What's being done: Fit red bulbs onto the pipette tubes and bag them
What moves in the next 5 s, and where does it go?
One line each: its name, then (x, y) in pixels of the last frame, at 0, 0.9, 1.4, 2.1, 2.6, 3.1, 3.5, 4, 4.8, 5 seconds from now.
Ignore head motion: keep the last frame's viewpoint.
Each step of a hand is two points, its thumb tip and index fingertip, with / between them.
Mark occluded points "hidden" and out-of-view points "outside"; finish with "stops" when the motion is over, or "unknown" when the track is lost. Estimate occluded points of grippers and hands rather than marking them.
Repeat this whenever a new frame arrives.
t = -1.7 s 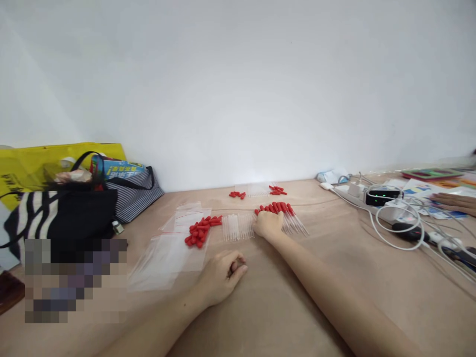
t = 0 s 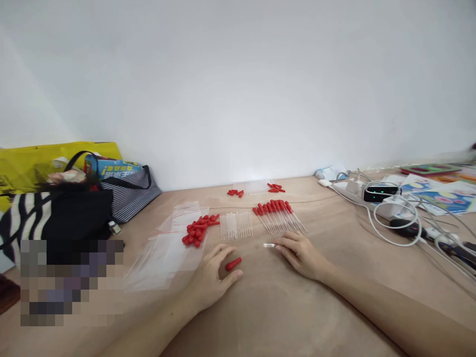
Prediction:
red rubber bulb: (234, 264) (238, 254) (238, 256) (238, 264) (239, 267) (240, 262) (237, 256) (239, 260) (239, 254) (270, 211)
clear pipette tube: (271, 245) (253, 252) (252, 254) (252, 260) (252, 263) (253, 261) (251, 256) (252, 258) (253, 256) (279, 223)
left hand: (237, 270)/(239, 255) (242, 256)/(250, 254) (243, 257)/(249, 260) (247, 264)/(247, 271) (250, 267)/(249, 275) (245, 263)/(249, 266) (243, 259)/(248, 258) (245, 260)/(249, 265) (246, 264)/(246, 240) (243, 262)/(244, 246)
right hand: (279, 248)/(270, 246) (263, 255)/(258, 256) (262, 256)/(256, 258) (260, 261)/(256, 267) (256, 264)/(255, 271) (257, 260)/(255, 265) (259, 261)/(252, 260) (259, 262)/(253, 263) (260, 259)/(256, 258) (279, 224)/(275, 221)

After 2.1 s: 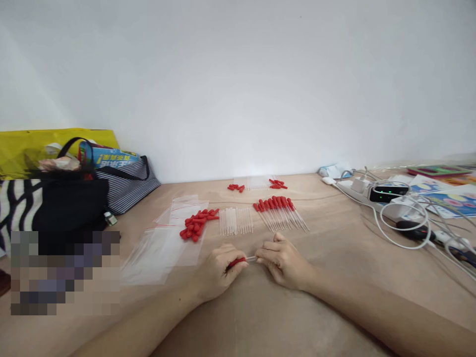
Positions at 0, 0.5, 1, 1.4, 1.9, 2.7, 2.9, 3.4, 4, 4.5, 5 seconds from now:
red rubber bulb: (237, 262) (239, 265) (240, 260) (237, 254) (239, 257) (238, 252) (272, 207) (290, 203) (290, 203) hidden hidden
clear pipette tube: (252, 258) (252, 261) (253, 259) (251, 254) (252, 256) (253, 254) (281, 221) (296, 214) hidden hidden hidden
left hand: (246, 262)/(246, 269) (249, 265)/(249, 273) (245, 261)/(248, 263) (242, 256)/(247, 256) (245, 258)/(249, 263) (245, 261)/(246, 236) (242, 259)/(244, 243) (242, 259)/(245, 256) (242, 259)/(245, 256) (211, 221)/(212, 218) (214, 214)/(213, 215)
right hand: (260, 259)/(256, 265) (256, 262)/(254, 269) (257, 258)/(255, 262) (259, 259)/(251, 258) (259, 260)/(253, 261) (260, 257)/(255, 256) (281, 222)/(276, 218) (292, 208)/(292, 207) (284, 218)/(282, 218) (253, 215)/(255, 218) (250, 215)/(254, 217)

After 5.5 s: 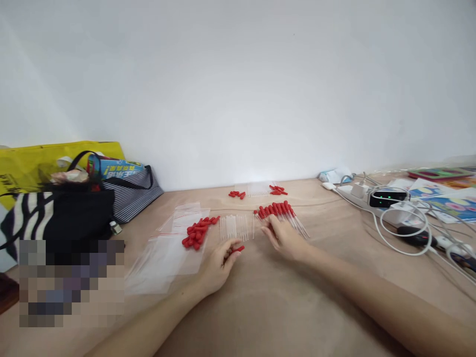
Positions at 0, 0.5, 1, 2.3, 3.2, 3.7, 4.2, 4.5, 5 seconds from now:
red rubber bulb: (238, 249) (240, 251) (240, 257) (242, 265) (240, 256) (271, 210) (269, 210) hidden hidden
clear pipette tube: (263, 224) (257, 248) (255, 256) (255, 263) (255, 259) (276, 220) hidden hidden hidden
left hand: (239, 252)/(244, 246) (244, 255)/(248, 256) (247, 259)/(251, 260) (249, 268)/(254, 265) (245, 262)/(248, 253) (241, 263)/(243, 262) (241, 264)/(244, 263) (241, 264)/(244, 263) (222, 231)/(223, 233)
right hand: (264, 229)/(265, 232) (267, 251)/(267, 253) (265, 257)/(265, 261) (262, 261)/(261, 267) (260, 264)/(261, 265) (272, 218)/(273, 217) (268, 218)/(272, 217) (258, 222)/(262, 225) (248, 224)/(252, 228)

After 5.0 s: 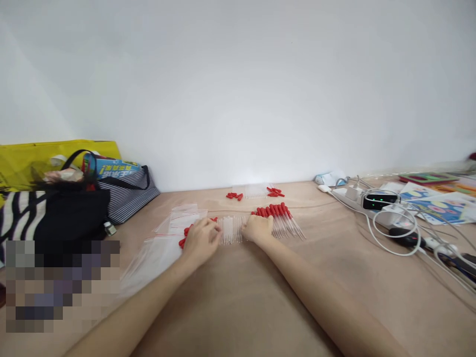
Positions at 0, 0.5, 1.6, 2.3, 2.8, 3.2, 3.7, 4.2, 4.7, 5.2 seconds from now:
red rubber bulb: (214, 219) (214, 217) (234, 257) (232, 262) (234, 267) (235, 270) (234, 266) (269, 210) (267, 211) hidden
clear pipette tube: (244, 231) (258, 228) (251, 251) (250, 262) (249, 265) (250, 268) (249, 265) (275, 223) (272, 222) hidden
left hand: (220, 233)/(221, 234) (214, 223)/(216, 221) (238, 258)/(242, 262) (239, 263)/(243, 271) (242, 267)/(244, 273) (243, 271)/(245, 278) (242, 266)/(244, 271) (237, 267)/(240, 270) (238, 267)/(240, 269) (213, 230)/(212, 232)
right hand: (246, 225)/(250, 229) (262, 231)/(264, 236) (261, 256)/(254, 256) (260, 265)/(252, 264) (262, 264)/(255, 267) (256, 270)/(253, 274) (259, 268)/(256, 268) (276, 220)/(274, 215) (270, 219)/(271, 221) (252, 223)/(255, 227)

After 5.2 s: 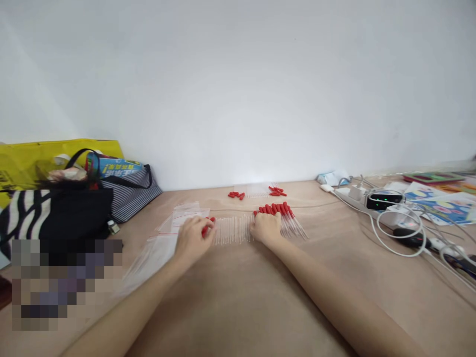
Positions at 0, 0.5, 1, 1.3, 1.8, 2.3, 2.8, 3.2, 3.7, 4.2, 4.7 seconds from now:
red rubber bulb: hidden (201, 219) (239, 259) (238, 265) (241, 254) (240, 258) (240, 259) (238, 266) (239, 272) (241, 267) (275, 210)
clear pipette tube: hidden (250, 227) (270, 234) (264, 247) (256, 254) (256, 254) (254, 257) (254, 263) (253, 269) (253, 265) (282, 223)
left hand: (216, 229)/(214, 232) (206, 219)/(202, 224) (237, 260)/(234, 264) (243, 268)/(246, 259) (244, 258)/(247, 258) (245, 258)/(249, 264) (247, 260)/(248, 268) (247, 266)/(248, 273) (249, 271)/(248, 276) (249, 269)/(251, 273) (241, 261)/(244, 251)
right hand: (255, 222)/(257, 226) (251, 221)/(257, 226) (274, 238)/(273, 241) (274, 253)/(264, 250) (268, 256)/(257, 253) (267, 257)/(258, 255) (267, 260)/(253, 257) (270, 261)/(258, 262) (264, 268)/(257, 275) (260, 269)/(256, 271) (281, 224)/(277, 219)

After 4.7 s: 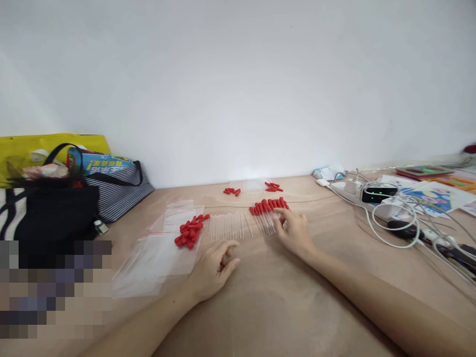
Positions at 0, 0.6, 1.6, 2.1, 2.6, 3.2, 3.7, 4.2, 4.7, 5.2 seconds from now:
red rubber bulb: hidden hidden (193, 212) (192, 209) (227, 246) (230, 253) (235, 249) (234, 255) (234, 259) (235, 265)
clear pipette tube: hidden hidden (265, 233) (265, 236) (255, 237) (255, 242) (250, 246) (248, 252) (248, 257) (248, 261)
left hand: (236, 259)/(239, 248) (238, 264)/(241, 267) (198, 214)/(198, 214) (203, 209)/(202, 210) (227, 249)/(229, 249) (237, 257)/(236, 256) (237, 254)/(245, 246) (240, 257)/(243, 260) (241, 260)/(244, 264) (243, 266)/(244, 272)
right hand: (277, 220)/(273, 215) (269, 211)/(268, 211) (280, 244)/(269, 240) (278, 244)/(267, 242) (264, 243)/(256, 242) (262, 245)/(255, 244) (259, 248)/(255, 249) (256, 254)/(250, 254) (258, 256)/(252, 260) (251, 261)/(249, 265)

